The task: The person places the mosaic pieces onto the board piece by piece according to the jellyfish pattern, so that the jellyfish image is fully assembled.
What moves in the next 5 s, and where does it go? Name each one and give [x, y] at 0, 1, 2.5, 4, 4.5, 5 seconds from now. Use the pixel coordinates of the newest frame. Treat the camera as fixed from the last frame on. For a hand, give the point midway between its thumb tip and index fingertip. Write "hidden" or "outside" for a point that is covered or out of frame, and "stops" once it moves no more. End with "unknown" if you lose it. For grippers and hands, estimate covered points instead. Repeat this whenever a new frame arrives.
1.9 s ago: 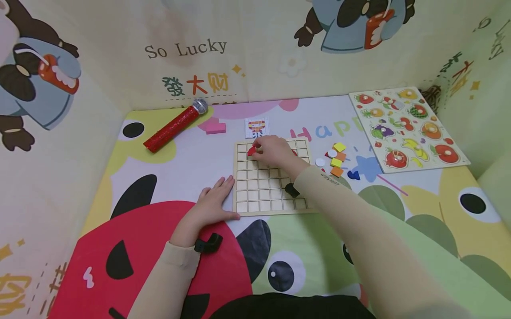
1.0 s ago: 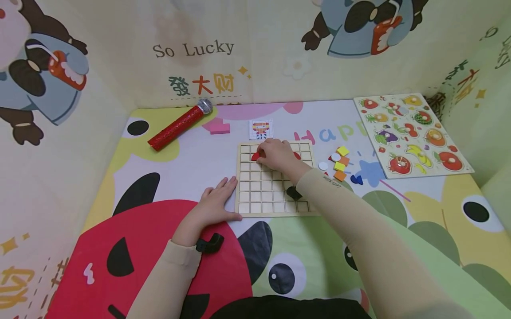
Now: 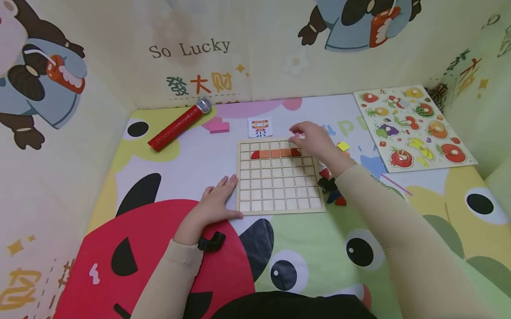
yellow square mosaic piece: [343, 146] [343, 146] [336, 146] [297, 160] stops
right hand: [290, 135] [346, 145] [339, 146] [300, 161] stops

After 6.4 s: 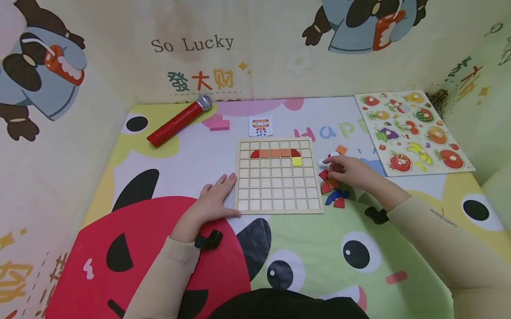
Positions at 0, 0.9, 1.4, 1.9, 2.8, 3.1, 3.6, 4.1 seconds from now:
red quarter-circle mosaic piece: [323, 175] [322, 173] [322, 173] [324, 172] [299, 169] stops
right hand: [328, 170] [325, 174] [324, 176] [326, 176] [299, 172] stops

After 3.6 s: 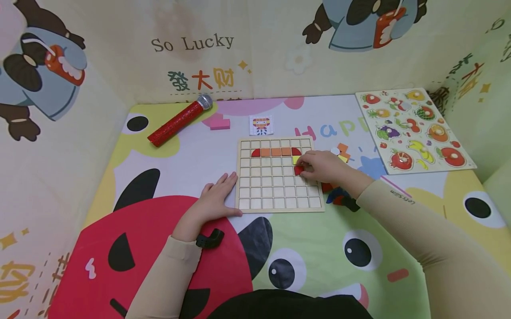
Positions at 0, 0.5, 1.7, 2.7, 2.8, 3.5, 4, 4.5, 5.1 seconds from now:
orange square mosaic piece: hidden hidden [340, 171] [341, 171] [341, 171] [316, 161] [292, 165] [288, 168] [287, 169]
right hand: [300, 172] [298, 172] [345, 170] [345, 173] [345, 172] [319, 162] [294, 165] [290, 170] [290, 170]

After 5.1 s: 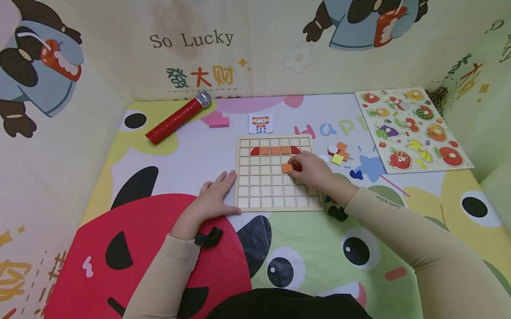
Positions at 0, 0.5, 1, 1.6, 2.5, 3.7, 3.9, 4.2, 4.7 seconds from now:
orange square mosaic piece: [344, 155] [344, 155] [344, 154] [344, 154] [346, 153] [292, 159] [285, 162] [278, 166] [277, 167]
right hand: [289, 169] [290, 169] [322, 148] [349, 156] [351, 156] [295, 160] [288, 163] [282, 168] [279, 168]

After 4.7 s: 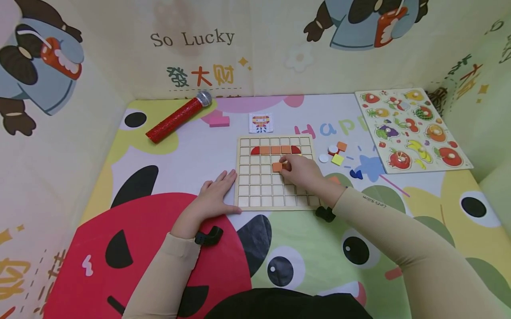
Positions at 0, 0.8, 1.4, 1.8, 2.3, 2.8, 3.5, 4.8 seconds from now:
orange square mosaic piece: [342, 146] [342, 146] [342, 146] [342, 146] [342, 146] [342, 146] [345, 142] [290, 145]
right hand: [279, 168] [279, 169] [301, 153] [348, 137] [348, 145] [345, 148] [350, 143] [292, 146]

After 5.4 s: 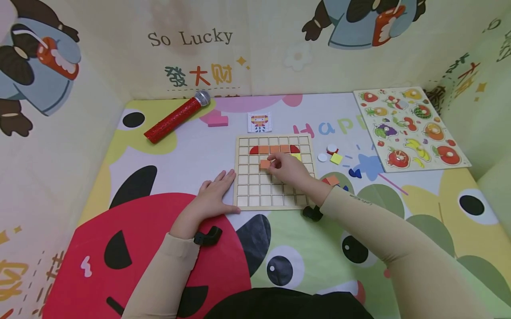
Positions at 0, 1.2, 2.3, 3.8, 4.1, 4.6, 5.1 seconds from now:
red quarter-circle mosaic piece: [324, 184] [324, 184] [324, 184] [324, 179] [326, 175] [328, 169] [315, 166]
right hand: [267, 166] [267, 169] [334, 160] [327, 180] [329, 178] [329, 172] [315, 166]

